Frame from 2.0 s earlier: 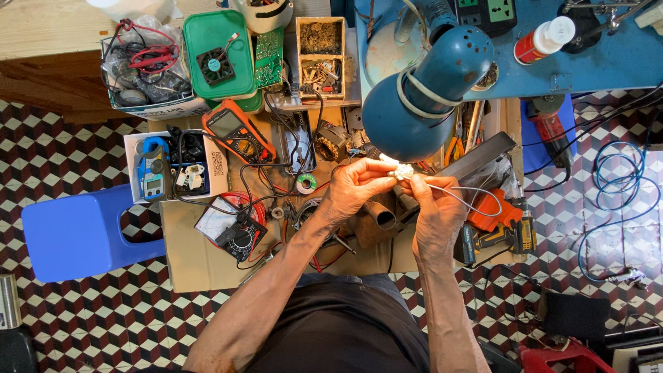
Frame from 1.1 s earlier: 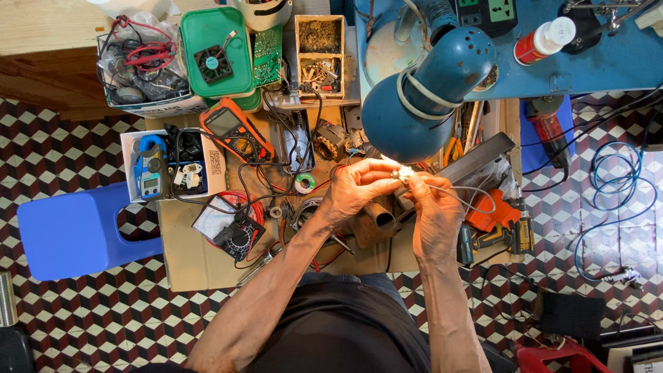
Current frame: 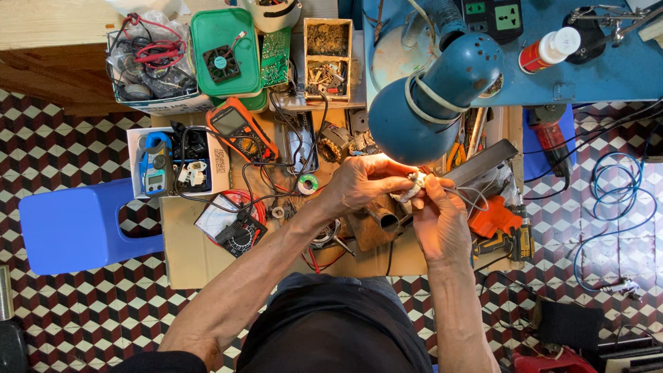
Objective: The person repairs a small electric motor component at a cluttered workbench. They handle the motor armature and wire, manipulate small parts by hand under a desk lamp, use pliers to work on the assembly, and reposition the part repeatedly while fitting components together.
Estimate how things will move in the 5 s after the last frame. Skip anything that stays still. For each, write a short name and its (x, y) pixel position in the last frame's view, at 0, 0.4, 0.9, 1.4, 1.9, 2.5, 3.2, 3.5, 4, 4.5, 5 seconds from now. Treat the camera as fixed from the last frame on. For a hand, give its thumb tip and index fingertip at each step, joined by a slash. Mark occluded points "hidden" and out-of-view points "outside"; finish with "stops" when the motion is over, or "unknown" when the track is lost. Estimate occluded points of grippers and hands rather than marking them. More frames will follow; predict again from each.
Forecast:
crumpled white tissue: (412, 189) (405, 195) (394, 182) (396, 190) (395, 197) (388, 198) (391, 200) (396, 195) stops
small metal bushing: hidden hidden hidden hidden hidden hidden hidden (406, 178) (406, 175) (405, 174) (375, 147)
left hand: (406, 183)/(413, 171) (405, 183)/(406, 178) (393, 175)/(399, 167) (392, 177)/(398, 172) (392, 178)/(407, 176) (396, 178)/(400, 174) (403, 180)/(406, 173) (398, 182)/(414, 181) (394, 180)/(408, 182) (395, 175)/(409, 179) (366, 148)/(378, 145)
right hand: (434, 181)/(436, 181) (428, 186)/(430, 187) (420, 203)/(414, 197) (404, 189)/(409, 183) (406, 189)/(404, 187) (403, 189)/(404, 187) (410, 191)/(409, 187) (416, 191)/(415, 187) (415, 190)/(412, 181) (414, 189)/(411, 182) (413, 191)/(409, 188)

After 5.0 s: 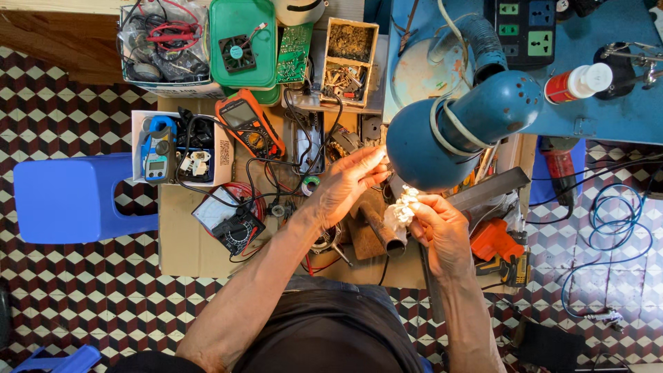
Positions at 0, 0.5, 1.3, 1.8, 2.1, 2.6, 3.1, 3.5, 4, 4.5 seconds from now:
crumpled white tissue: (401, 209) (424, 204) hidden hidden hidden (412, 158) stops
small metal bushing: (384, 156) (366, 167) (372, 174) (369, 178) (363, 177) (352, 276) (365, 262) (368, 264) (372, 267) (377, 270)
left hand: (375, 157)/(388, 154) (355, 165)/(371, 158) (366, 178)/(373, 163) (373, 186)/(368, 163) (367, 182)/(365, 166) (354, 283)/(349, 271) (309, 256)/(309, 248) (308, 233)/(302, 189) (267, 260)/(265, 244) (283, 257)/(274, 233)
right hand: (417, 205)/(414, 202) (432, 178)/(437, 174) (422, 188)/(426, 179) (418, 216)/(421, 206) (414, 227)/(418, 218) (367, 277)/(355, 270) (369, 268)/(368, 256) (369, 255)/(371, 246) (392, 265)/(388, 263) (388, 276)/(384, 262)

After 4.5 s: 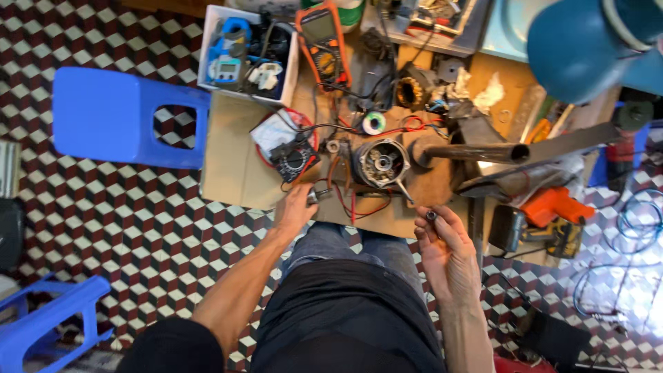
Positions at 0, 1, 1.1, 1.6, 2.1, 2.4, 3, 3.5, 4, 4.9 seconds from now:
metal motor rotor with long shaft: (313, 196) (407, 105) (411, 107) (442, 119) (435, 112) (437, 116) (452, 121) (454, 116) (455, 120) (448, 120)
small metal bushing: (431, 216) (507, 143) (507, 148) (484, 143) (465, 140) (463, 132) (452, 133) (451, 129) (451, 133) (445, 130)
left hand: (323, 199)/(318, 173) (406, 124)/(405, 92) (409, 126)/(410, 93) (438, 138)/(443, 106) (428, 134)/(438, 100) (428, 136)/(444, 105) (436, 139)/(461, 109) (446, 139)/(461, 103) (446, 141)/(463, 105) (439, 146)/(452, 104)
right hand: (443, 221)/(439, 209) (501, 152)/(525, 136) (501, 158)/(531, 140) (623, 207)/outside (474, 143)/(468, 136) (467, 139)/(467, 124) (465, 135)/(459, 130) (464, 136)/(462, 125) (463, 137)/(459, 129) (454, 142)/(452, 128)

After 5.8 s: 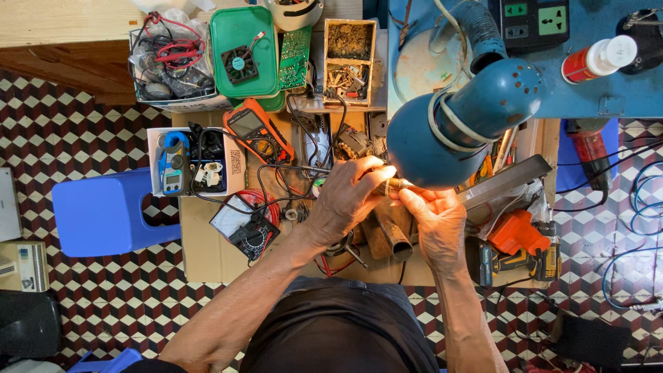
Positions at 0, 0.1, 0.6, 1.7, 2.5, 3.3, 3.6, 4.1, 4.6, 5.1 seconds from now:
metal motor rotor with long shaft: (382, 185) (382, 184) (387, 182) (393, 186) (392, 188) (364, 179) (368, 181) (376, 190) (378, 192) (354, 189)
left hand: (383, 201)/(390, 170) (379, 199)/(390, 172) (381, 197)/(395, 176) (388, 203)/(398, 173) (389, 207)/(399, 172) (375, 195)/(370, 162) (380, 192)/(375, 166) (376, 179)/(385, 178) (374, 179)/(385, 187) (368, 197)/(358, 171)
right hand: (406, 194)/(411, 177) (407, 196)/(412, 177) (411, 198)/(418, 177) (417, 194)/(418, 180) (416, 193)/(415, 182) (425, 199)/(424, 191) (426, 192)/(421, 187) (417, 187)/(408, 181) (409, 182)/(402, 180) (399, 182)/(393, 180)

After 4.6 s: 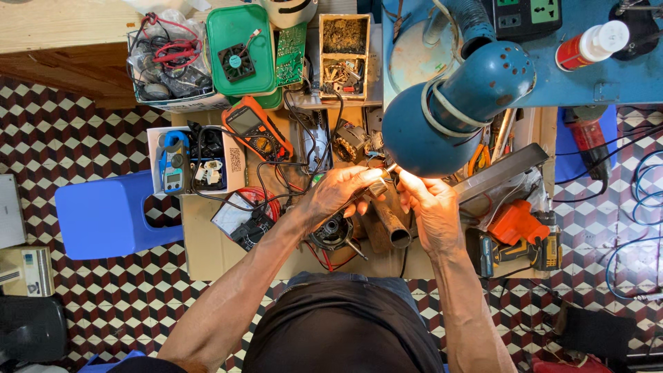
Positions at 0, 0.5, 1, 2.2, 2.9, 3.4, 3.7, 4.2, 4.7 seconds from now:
metal motor rotor with long shaft: (377, 186) (353, 184) (316, 175) (336, 217) (340, 217) (340, 219) (338, 222) (341, 231) (339, 232)
left hand: (373, 173)/(384, 181) (367, 191)/(357, 166) (305, 175)/(314, 170) (323, 211)/(331, 214) (329, 212)/(345, 218) (333, 210)/(346, 219) (334, 215)/(346, 224) (331, 228)/(350, 234) (328, 220)/(344, 227)
right hand: (407, 175)/(401, 174) (398, 176)/(392, 175) (402, 133)/(400, 123) (347, 240)/(352, 229) (351, 240)/(359, 242) (344, 244)/(354, 238) (344, 244)/(352, 244) (347, 247)/(350, 253) (427, 242)/(409, 231)

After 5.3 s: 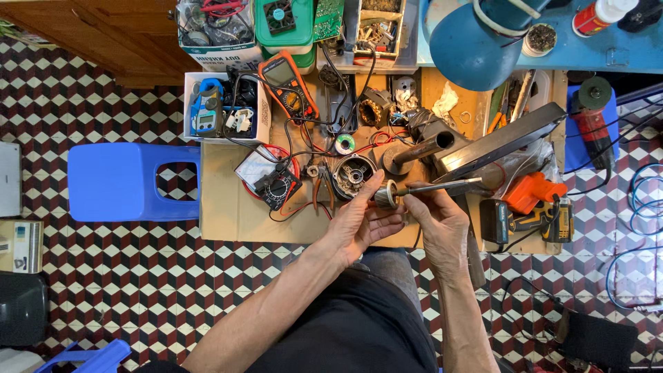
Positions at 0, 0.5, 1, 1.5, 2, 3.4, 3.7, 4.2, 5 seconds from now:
metal motor rotor with long shaft: (386, 194) (393, 195) (394, 198) (400, 203) (421, 197) (459, 194) (446, 195) (460, 199) (482, 189)
left hand: (374, 175)/(392, 196) (386, 186)/(390, 192) (386, 191)/(388, 190) (392, 191)/(400, 199) (418, 211)/(414, 188) (472, 209)/(449, 192) (453, 202)/(439, 199) (446, 194)/(464, 199) (460, 185)/(489, 192)
right hand: (411, 201)/(411, 186) (423, 198)/(422, 186) (432, 196)/(426, 185) (425, 206)/(424, 197) (446, 206)/(447, 198) (487, 187)/(479, 181) (476, 183)/(466, 181) (480, 180)/(460, 175) (501, 172)/(480, 177)

